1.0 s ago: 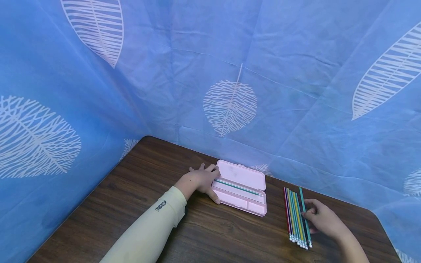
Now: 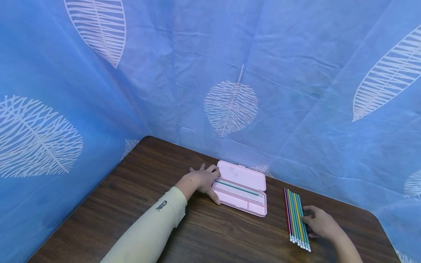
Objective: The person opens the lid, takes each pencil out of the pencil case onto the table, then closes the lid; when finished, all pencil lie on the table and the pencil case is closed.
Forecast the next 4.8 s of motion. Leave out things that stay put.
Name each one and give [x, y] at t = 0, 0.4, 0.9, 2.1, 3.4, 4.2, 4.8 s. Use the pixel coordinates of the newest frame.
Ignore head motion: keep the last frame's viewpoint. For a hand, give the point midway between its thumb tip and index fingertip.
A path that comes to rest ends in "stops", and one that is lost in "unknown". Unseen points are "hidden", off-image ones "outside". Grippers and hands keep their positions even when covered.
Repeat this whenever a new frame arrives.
teal pencil: [239, 188] [239, 188] [239, 188] [236, 192] [234, 193] [239, 193] [250, 197]
right hand: [308, 214] [306, 213] [291, 200] [245, 193] [240, 195] [243, 193] [253, 194]

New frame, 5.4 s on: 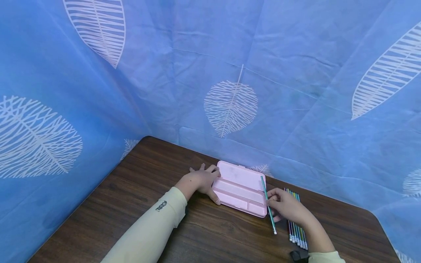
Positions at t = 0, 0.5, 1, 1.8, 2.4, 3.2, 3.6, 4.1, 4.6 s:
teal pencil: [268, 205] [290, 211] [308, 220] [308, 221] stops
right hand: [271, 199] [293, 205] [309, 214] [309, 216] [304, 210] [255, 196] [243, 196] [238, 195] [234, 194]

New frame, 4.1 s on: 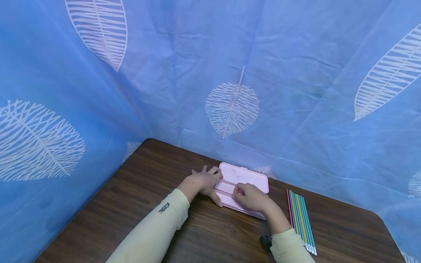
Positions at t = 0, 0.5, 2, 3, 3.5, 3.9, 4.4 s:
black pencil: hidden [235, 194] [245, 195] [273, 209] [299, 218] [314, 225] [313, 227]
right hand: [240, 197] [236, 196] [247, 194] [274, 199] [302, 207] [316, 214] [317, 216]

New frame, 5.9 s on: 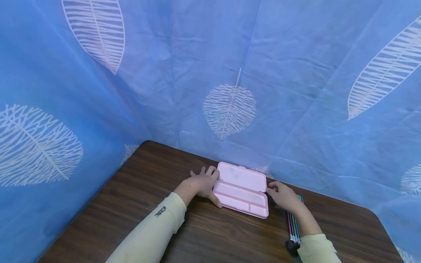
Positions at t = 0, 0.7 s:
right hand: [274, 187] [270, 180]

